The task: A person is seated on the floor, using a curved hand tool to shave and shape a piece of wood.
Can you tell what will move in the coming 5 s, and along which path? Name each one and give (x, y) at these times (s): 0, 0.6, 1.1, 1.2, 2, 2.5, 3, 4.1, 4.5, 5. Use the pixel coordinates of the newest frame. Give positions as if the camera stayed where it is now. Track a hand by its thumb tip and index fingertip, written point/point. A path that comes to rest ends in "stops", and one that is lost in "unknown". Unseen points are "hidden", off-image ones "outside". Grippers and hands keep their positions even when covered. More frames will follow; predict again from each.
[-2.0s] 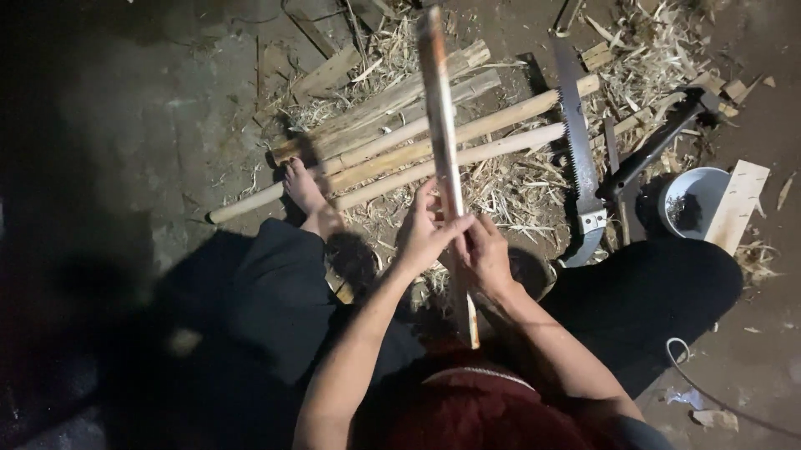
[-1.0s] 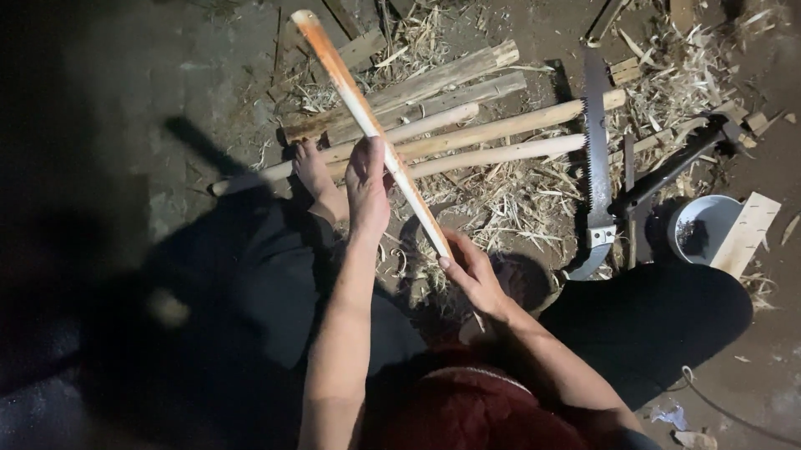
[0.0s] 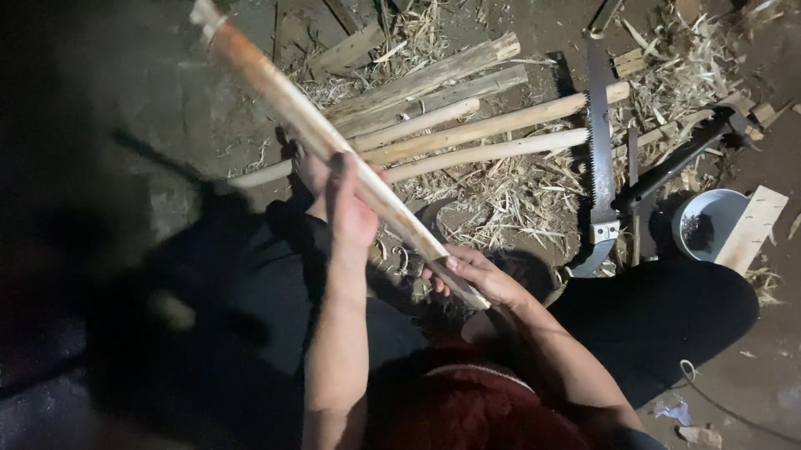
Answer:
flat wooden slat with orange stains: (344, 160) (252, 172) (339, 202) (349, 204) (371, 216) (365, 215) (357, 209) stops
curved knife with long handle: (447, 247) (460, 266) (486, 288) (480, 290) (424, 297) (432, 292) (420, 288) (412, 298) (422, 292) (429, 283)
left hand: (337, 149)/(341, 146) (287, 167)/(298, 167) (323, 169)/(303, 150) (326, 167)/(315, 159) (257, 213)/(291, 209) (250, 204)/(276, 209) (240, 203)/(270, 208) (243, 207)/(265, 213) (234, 215)/(260, 214) (233, 211)/(255, 210)
right hand: (446, 258)/(425, 266) (459, 280)/(457, 261) (449, 253)/(456, 253) (445, 249)/(449, 253) (413, 276)/(413, 290) (414, 267)/(413, 283) (409, 271)/(405, 281) (405, 279)/(404, 291) (406, 274)/(406, 289) (410, 264)/(407, 278)

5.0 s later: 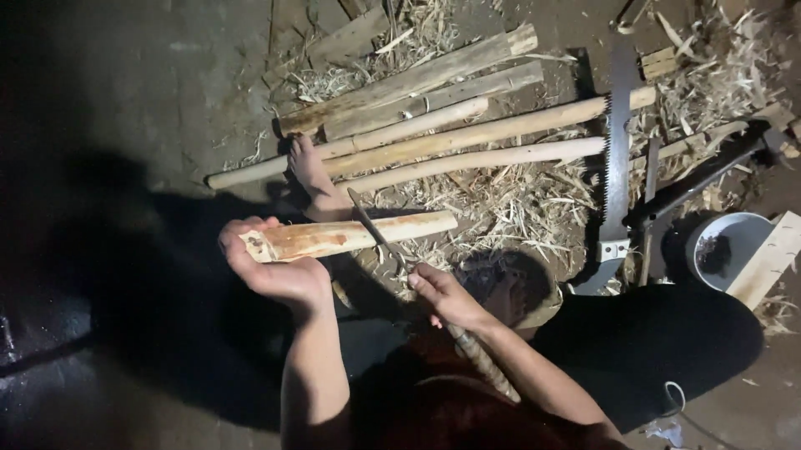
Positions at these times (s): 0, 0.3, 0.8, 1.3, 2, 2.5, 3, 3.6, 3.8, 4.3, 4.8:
curved knife with long handle: (433, 301) (429, 306) (413, 310) (444, 294) (428, 306) (444, 296) (452, 303) (430, 299) (466, 290) (446, 302) (451, 296)
left hand: (225, 235)/(249, 233) (228, 230)/(250, 229) (226, 227)/(250, 225) (231, 226)/(254, 225) (253, 224)/(282, 220) (234, 237)/(259, 232) (226, 240)/(252, 235) (223, 224)/(245, 218) (220, 228)/(238, 221) (212, 220)/(228, 212) (216, 218)/(228, 214)
right hand: (414, 280)/(411, 293) (412, 284)/(410, 298) (408, 293)/(407, 301) (424, 273)/(421, 284) (414, 283)/(414, 288) (421, 273)/(419, 280) (427, 265)/(427, 276) (416, 277)/(412, 281) (439, 263)/(436, 260) (430, 267)/(426, 271) (429, 261)/(431, 275)

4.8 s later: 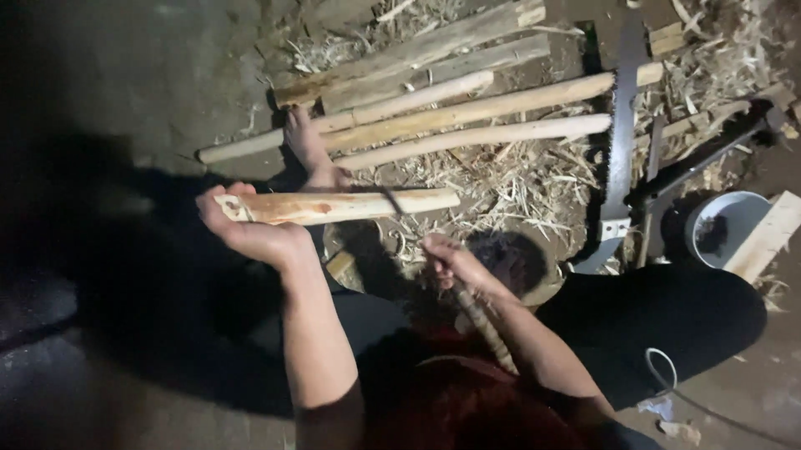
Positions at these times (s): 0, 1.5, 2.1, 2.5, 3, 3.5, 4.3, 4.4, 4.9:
flat wooden slat with orange stains: (338, 206) (339, 204) (345, 202) (386, 200) (396, 203) stops
curved knife with long handle: (446, 274) (459, 267) (459, 267) (463, 275) (461, 287) (455, 278) (441, 279) stops
left hand: (204, 188)/(216, 185) (203, 192)/(217, 181) (214, 181)/(225, 174) (261, 176)/(285, 166) (256, 190)/(287, 185) (257, 177)/(290, 181) (265, 170)/(287, 183) (266, 171)/(287, 184) (265, 177)/(287, 183)
right hand: (424, 239)/(426, 253) (433, 229)/(438, 240) (435, 232)/(438, 234) (442, 234)/(441, 244) (436, 252)/(441, 265) (432, 255)/(436, 262) (426, 253)/(429, 262) (424, 258)/(427, 268) (425, 252)/(423, 259)

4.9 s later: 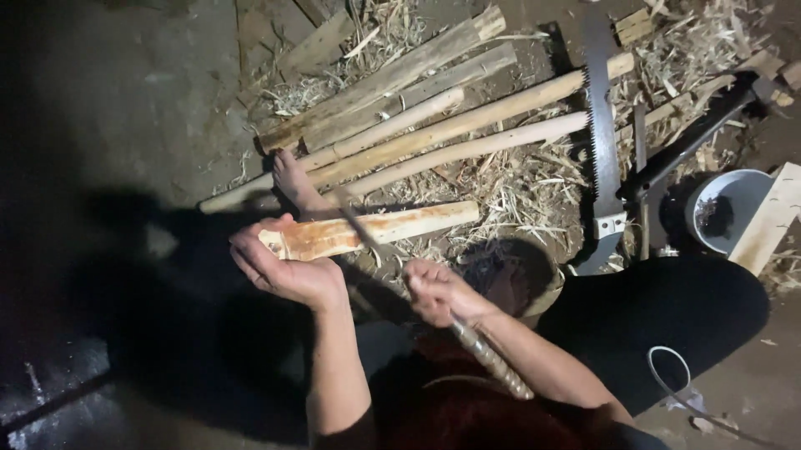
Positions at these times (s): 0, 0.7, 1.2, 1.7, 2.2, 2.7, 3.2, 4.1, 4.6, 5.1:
curved knife with long handle: (433, 300) (435, 302) (435, 296) (462, 278) (415, 303) (429, 291) (418, 305) (449, 284) (426, 306) (435, 287)
left hand: (237, 230)/(260, 232) (241, 220)/(265, 230) (244, 223)/(264, 233) (230, 231)/(258, 241) (233, 241)/(257, 237) (231, 244)/(251, 243) (225, 236)/(240, 234) (231, 230)/(242, 230) (231, 227)/(240, 228) (234, 224)/(249, 224)
right hand: (415, 275)/(414, 281) (418, 275)/(424, 281) (420, 280)/(425, 283) (434, 249)/(439, 255) (400, 286)/(407, 297) (408, 270)/(414, 281) (403, 281)/(409, 290) (419, 258)/(422, 267) (404, 274)/(409, 283) (410, 261)/(416, 270)

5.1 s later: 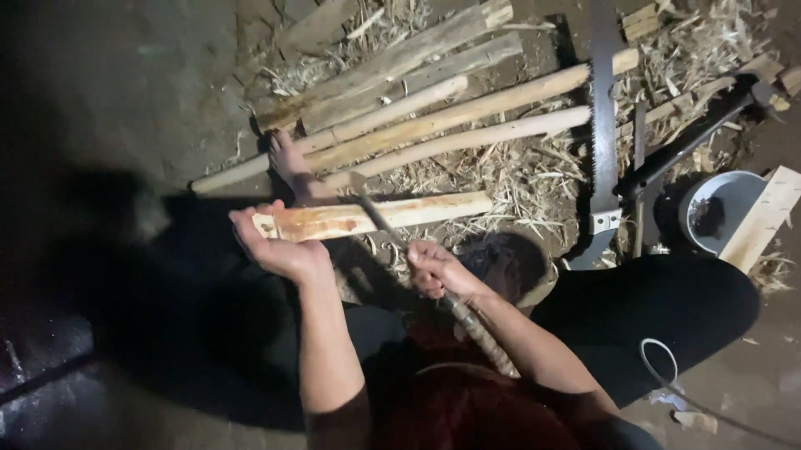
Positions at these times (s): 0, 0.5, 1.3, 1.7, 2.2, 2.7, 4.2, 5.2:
flat wooden slat with orange stains: (372, 216) (373, 220) (354, 230) (351, 225) (346, 217) (349, 222) (360, 216) (359, 217)
curved knife with long handle: (433, 279) (437, 283) (443, 283) (449, 282) (422, 287) (446, 280) (455, 279) (429, 281)
left hand: (233, 208)/(248, 210) (235, 211)/(254, 214) (226, 221)/(248, 230) (218, 215)/(231, 225) (214, 210)/(222, 216) (211, 214)/(221, 220) (225, 204)/(249, 207) (218, 207)/(245, 210)
right hand: (409, 252)/(415, 261) (410, 257)/(417, 266) (416, 259)/(421, 265) (417, 257)/(424, 266) (408, 269)/(419, 275) (419, 257)/(428, 266) (426, 248)/(424, 251) (413, 262)/(412, 268)

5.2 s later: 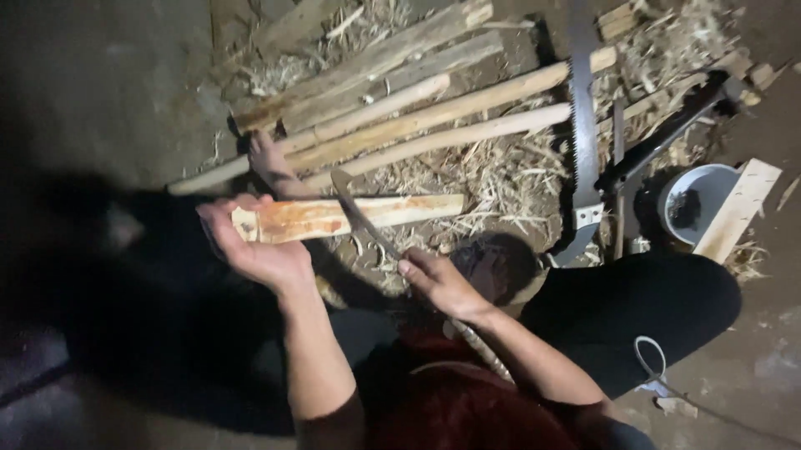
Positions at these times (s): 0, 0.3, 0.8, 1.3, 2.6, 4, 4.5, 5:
flat wooden slat with orange stains: (349, 216) (347, 216) (352, 217) (350, 212) (348, 220) (334, 227) stops
curved knife with long handle: (421, 280) (421, 282) (445, 274) (427, 278) (443, 284) (466, 273) (443, 275) (445, 277)
left hand: (203, 208)/(232, 211) (204, 208)/(228, 213) (209, 207)/(233, 212) (207, 203)/(234, 210) (197, 206)/(228, 212) (192, 214)/(212, 222) (178, 229)/(225, 234) (180, 229)/(222, 233)
right hand: (405, 261)/(404, 267) (407, 260)/(403, 269) (417, 245)/(415, 255) (405, 253)/(404, 263) (408, 251)/(410, 257) (432, 235)/(437, 245) (418, 246)/(417, 242) (418, 252)/(420, 264)

